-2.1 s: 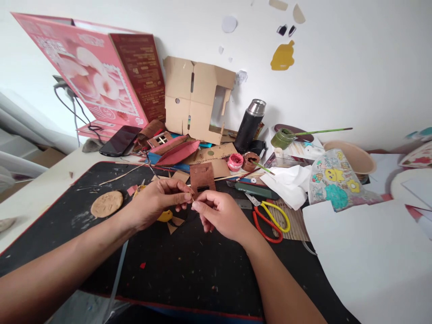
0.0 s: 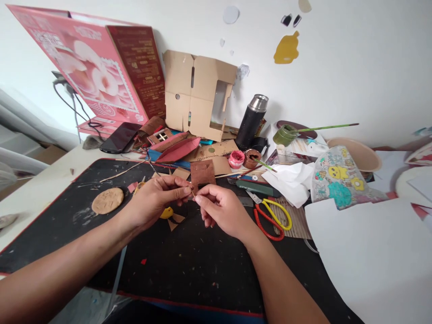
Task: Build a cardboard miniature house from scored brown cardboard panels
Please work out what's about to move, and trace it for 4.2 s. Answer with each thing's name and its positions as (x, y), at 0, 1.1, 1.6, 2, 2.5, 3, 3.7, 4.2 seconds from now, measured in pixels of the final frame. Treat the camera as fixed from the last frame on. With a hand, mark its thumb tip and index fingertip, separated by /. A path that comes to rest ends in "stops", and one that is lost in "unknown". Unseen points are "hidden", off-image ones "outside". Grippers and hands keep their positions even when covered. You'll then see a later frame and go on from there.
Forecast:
small thin wooden stick: (193, 194) (197, 193) (197, 193) (197, 193) (198, 192) (198, 193) (203, 191) (197, 193)
left hand: (196, 191)/(190, 189) (201, 192)/(192, 191) (199, 190)/(192, 191) (200, 191)/(193, 191) (200, 190)/(194, 191) (199, 191)/(194, 191) (201, 193)/(201, 193) (199, 190)/(193, 187)

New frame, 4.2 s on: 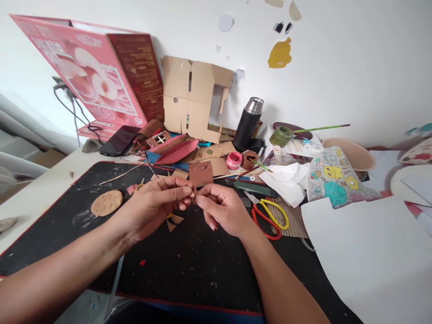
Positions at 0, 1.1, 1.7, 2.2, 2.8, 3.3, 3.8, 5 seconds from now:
left hand: (195, 190)/(190, 188) (196, 195)/(189, 194) (198, 195)/(192, 193) (197, 196)/(191, 194) (196, 197)/(191, 200) (194, 189)/(188, 197) (192, 191)/(187, 197) (190, 199)/(186, 204)
right hand: (194, 198)/(196, 205) (190, 208)/(186, 208) (187, 213)/(189, 208) (192, 199)/(192, 200) (196, 194)/(195, 197) stops

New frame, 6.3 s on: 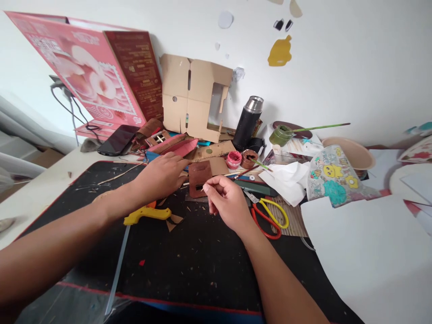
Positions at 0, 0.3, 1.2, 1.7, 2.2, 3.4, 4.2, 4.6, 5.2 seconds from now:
brown cardboard house section with window slots: (200, 178) (200, 178) (201, 176) (194, 167) (189, 166) (192, 172) stops
left hand: (188, 174)/(190, 167) (191, 178)/(196, 164) (195, 172)/(196, 147) (188, 162)/(188, 159) (184, 162)/(179, 159) (189, 170)/(185, 165) stops

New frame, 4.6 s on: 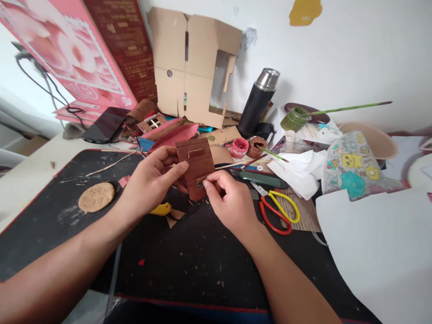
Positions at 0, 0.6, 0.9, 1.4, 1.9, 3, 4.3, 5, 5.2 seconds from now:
small thin wooden stick: (201, 183) (202, 181) (202, 181) (202, 182) (202, 183) (201, 183) (201, 183) (208, 178) (211, 175)
left hand: (193, 163)/(189, 157) (193, 164)/(189, 155) (193, 165)/(189, 155) (194, 167)/(189, 157) (192, 170)/(188, 160) (193, 170)/(189, 159) (191, 163)/(184, 156) (189, 163)/(186, 136) (201, 174)/(205, 164)
right hand: (206, 182)/(205, 185) (208, 182)/(207, 186) (208, 182)/(206, 186) (207, 183)/(206, 187) (205, 184)/(204, 186) (204, 184)/(204, 189) (204, 183)/(205, 187) (211, 176)/(213, 179) (213, 173)/(215, 177)

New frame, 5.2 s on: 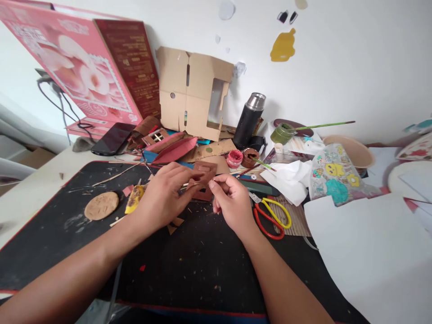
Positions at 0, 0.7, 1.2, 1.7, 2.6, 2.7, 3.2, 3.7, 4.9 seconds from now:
small thin wooden stick: (208, 184) (202, 187) (197, 192) (201, 189) (195, 191) (196, 191) (197, 191) (196, 193) (198, 190)
left hand: (200, 182)/(203, 174) (200, 188)/(201, 189) (195, 192)/(196, 194) (190, 208)/(194, 209) (194, 186)/(194, 184) (195, 187)/(196, 184) (196, 189)/(195, 190) (195, 193)/(196, 194) (201, 192)/(195, 194)
right hand: (210, 181)/(212, 185) (203, 184)/(206, 189) (200, 191)/(200, 196) (203, 185)/(205, 193) (198, 191)/(200, 200) (199, 189)/(202, 199) (200, 190)/(201, 199) (198, 193)/(198, 200) (199, 189)/(200, 197)

